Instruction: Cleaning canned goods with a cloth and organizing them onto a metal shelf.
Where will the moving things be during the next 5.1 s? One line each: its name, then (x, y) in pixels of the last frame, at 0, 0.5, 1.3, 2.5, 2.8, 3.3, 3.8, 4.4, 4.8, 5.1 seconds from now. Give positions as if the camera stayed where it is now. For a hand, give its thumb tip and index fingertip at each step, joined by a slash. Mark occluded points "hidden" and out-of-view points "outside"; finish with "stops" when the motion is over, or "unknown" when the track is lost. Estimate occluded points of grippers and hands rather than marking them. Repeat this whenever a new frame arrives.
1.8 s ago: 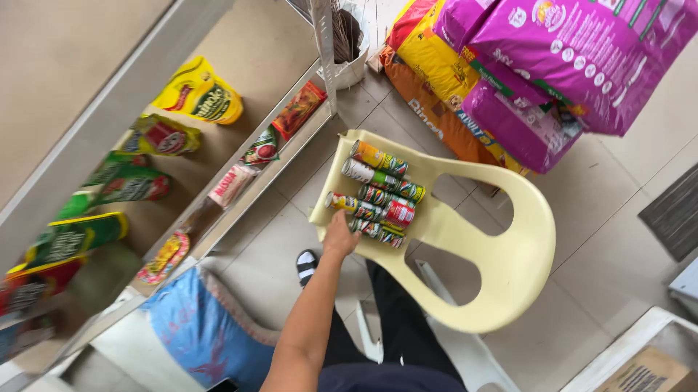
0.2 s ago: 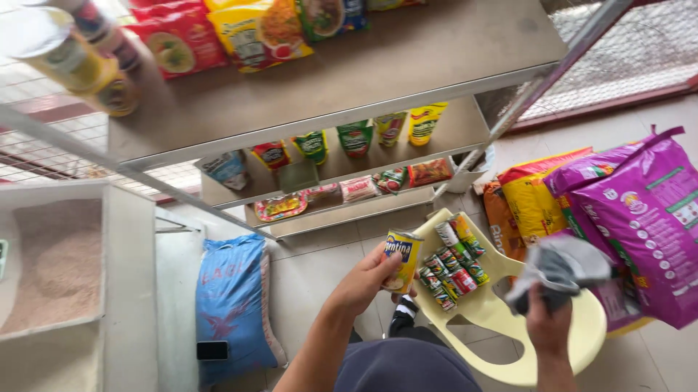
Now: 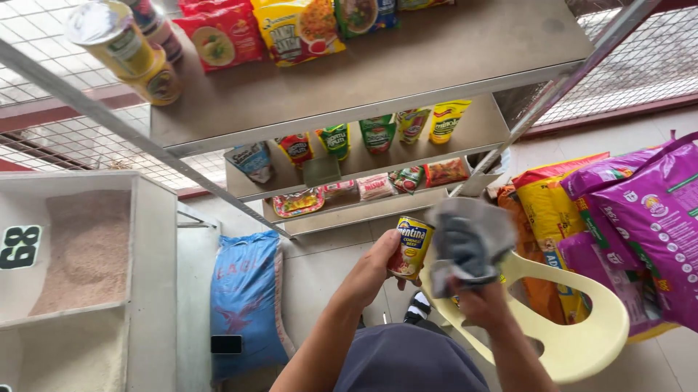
yellow Argentina corned beef can: (409, 248) (359, 232) (334, 271) (388, 220) (400, 208) (405, 209) (402, 218) (400, 207) (400, 226) (398, 225)
grey cleaning cloth: (469, 242) (367, 246) (349, 225) (413, 205) (422, 195) (433, 180) (425, 196) (421, 194) (431, 196) (430, 203)
left hand: (393, 232)/(413, 241) (353, 237)/(369, 238) (329, 239)/(350, 237) (393, 193)/(416, 195) (395, 185)/(416, 186) (398, 184)/(413, 186) (392, 190)/(410, 190) (391, 187)/(414, 190) (394, 194)/(406, 198) (392, 195)/(400, 197)
right hand: (450, 277)/(447, 257) (344, 259)/(386, 212) (330, 246)/(363, 210) (414, 226)/(427, 175) (417, 227)/(429, 162) (424, 219)/(442, 167) (422, 218)/(430, 173) (408, 230)/(425, 165) (420, 221)/(430, 178) (420, 226)/(431, 182)

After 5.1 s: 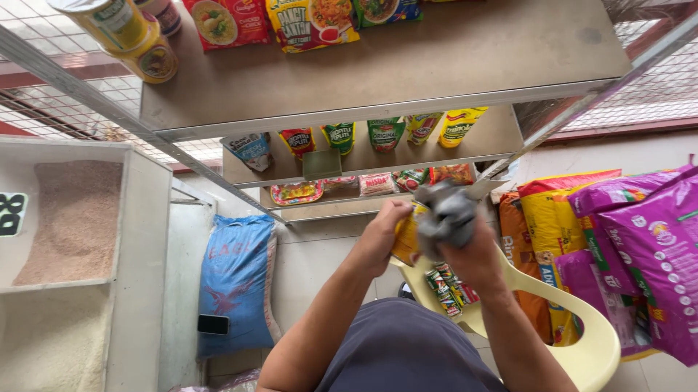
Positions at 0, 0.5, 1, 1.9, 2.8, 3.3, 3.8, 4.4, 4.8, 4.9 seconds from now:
yellow Argentina corned beef can: (408, 235) (404, 230) (391, 234) hidden (405, 222) (409, 215) (414, 226) (415, 230) (422, 231) (421, 228)
grey cleaning cloth: (445, 218) (431, 215) (418, 221) (405, 224) (446, 196) (428, 217) (454, 195) (449, 200) (455, 194) (472, 192)
left hand: (406, 204)/(412, 206) (396, 199)/(409, 202) (386, 196)/(413, 204) (387, 196)/(409, 194) (406, 202)/(411, 194) (409, 202)/(413, 198) (412, 201)/(414, 198) (409, 194)/(417, 196) (419, 207)/(421, 199) (425, 220)/(421, 198)
right hand: (431, 241)/(449, 197) (417, 245)/(436, 190) (404, 240)/(421, 193) (402, 250)/(422, 178) (435, 226)/(455, 178) (420, 251)/(441, 175) (429, 227)/(460, 174) (429, 221)/(455, 179) (438, 209)/(456, 186) (454, 198)/(466, 189)

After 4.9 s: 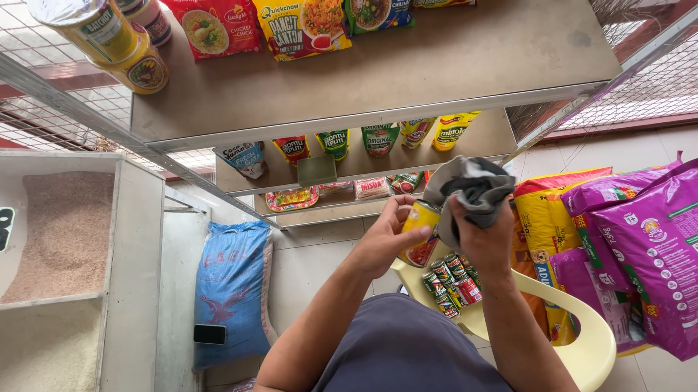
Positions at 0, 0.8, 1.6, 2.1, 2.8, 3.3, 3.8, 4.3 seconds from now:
yellow Argentina corned beef can: (421, 233) hidden hidden hidden (373, 236) (342, 253) (329, 274) (354, 261)
grey cleaning cloth: (471, 196) (434, 248) (433, 252) (420, 252) (384, 286) (347, 304) (343, 293) (372, 279)
left hand: (424, 225)/(420, 202) (436, 250)/(429, 216) (431, 251)/(426, 214) (421, 249)/(414, 214) (382, 264)/(383, 221) (356, 282)/(356, 237) (352, 292)/(348, 250) (370, 282)/(370, 236)
right hand: (453, 202)/(465, 192) (423, 251)/(425, 225) (421, 257)/(424, 222) (411, 251)/(415, 220) (371, 283)/(372, 257) (339, 295)/(339, 274) (335, 287)/(338, 263) (362, 275)/(369, 249)

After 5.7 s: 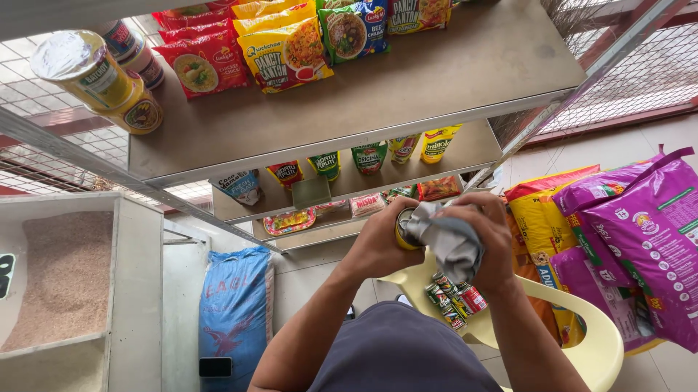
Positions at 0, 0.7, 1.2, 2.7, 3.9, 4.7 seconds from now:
yellow Argentina corned beef can: (408, 229) (406, 225) (404, 222) (396, 241) (411, 210) (463, 238)
grey cleaning cloth: (448, 242) (417, 244) (425, 260) (481, 236) (424, 269) (506, 232)
left hand: (427, 256)/(422, 210) (421, 247)/(412, 203) (417, 252)/(412, 205) (413, 237)/(411, 214) (394, 183)/(422, 198) (453, 193)/(475, 201)
right hand: (431, 241)/(440, 214) (407, 246)/(416, 216) (407, 263)/(417, 233) (457, 241)/(461, 220) (418, 262)/(422, 243) (487, 249)/(493, 209)

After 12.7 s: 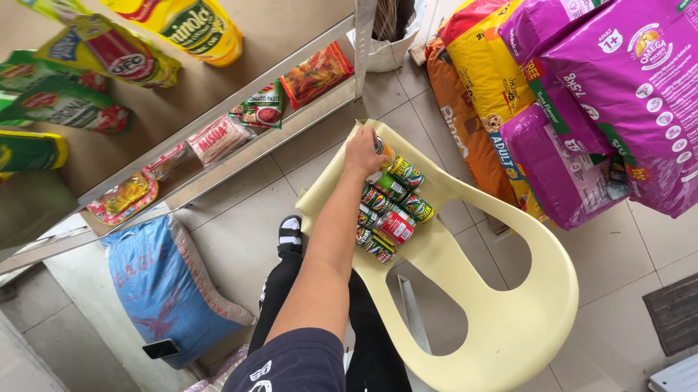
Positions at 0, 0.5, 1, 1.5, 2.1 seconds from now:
orange-yellow labelled can: (382, 150) (357, 260) outside outside hidden
left hand: (387, 158)/(374, 139) (342, 272)/(362, 254) outside outside outside

